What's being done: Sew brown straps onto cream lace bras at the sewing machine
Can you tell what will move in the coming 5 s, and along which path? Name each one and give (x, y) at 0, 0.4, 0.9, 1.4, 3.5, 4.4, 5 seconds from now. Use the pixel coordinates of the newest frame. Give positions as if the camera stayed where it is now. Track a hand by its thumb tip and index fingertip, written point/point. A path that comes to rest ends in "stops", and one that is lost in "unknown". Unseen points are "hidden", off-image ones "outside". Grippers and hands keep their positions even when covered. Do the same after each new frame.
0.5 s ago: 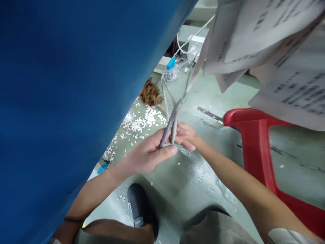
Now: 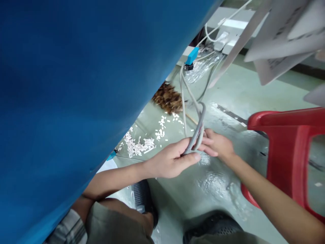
brown feather duster: hidden hidden (224, 119) (216, 69) hidden (201, 152) (123, 241)
grey power cable: (197, 132) (193, 132) (185, 116) (183, 118) (200, 130) (194, 138) (167, 134)
left hand: (203, 155)/(222, 147) (201, 155)/(216, 147) (200, 133)/(207, 136) (202, 138)/(208, 141) (205, 152)/(217, 159) (219, 225)/(221, 199) outside

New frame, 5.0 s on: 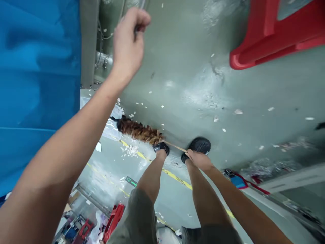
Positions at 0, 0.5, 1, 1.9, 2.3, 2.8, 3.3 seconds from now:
brown feather duster: (142, 132) (162, 142) hidden hidden hidden hidden (308, 153)
grey power cable: (140, 14) (174, 63) stops
left hand: (135, 28)/(138, 51) (167, 109)/(166, 98) unknown
right hand: (189, 154)/(192, 155) (202, 188)/(205, 188) outside unknown

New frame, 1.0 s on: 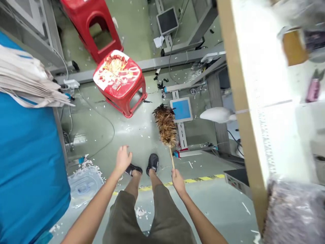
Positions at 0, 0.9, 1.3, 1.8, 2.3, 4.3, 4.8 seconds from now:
brown feather duster: (166, 127) (157, 94) (148, 100) (130, 84) (151, 136) hidden hidden
red plastic stool with floral seat: (121, 83) (95, 85) (88, 89) stops
left hand: (130, 151)/(130, 146) (102, 93)/(103, 88) (131, 123)/(129, 126) (130, 106)/(128, 106) (131, 138)/(129, 137) unknown
right hand: (173, 169)/(171, 173) (148, 120)/(150, 119) (118, 127)/(121, 124) (116, 168)/(123, 162) (114, 182)/(118, 174) (115, 181)/(120, 173) (120, 181)/(126, 178)

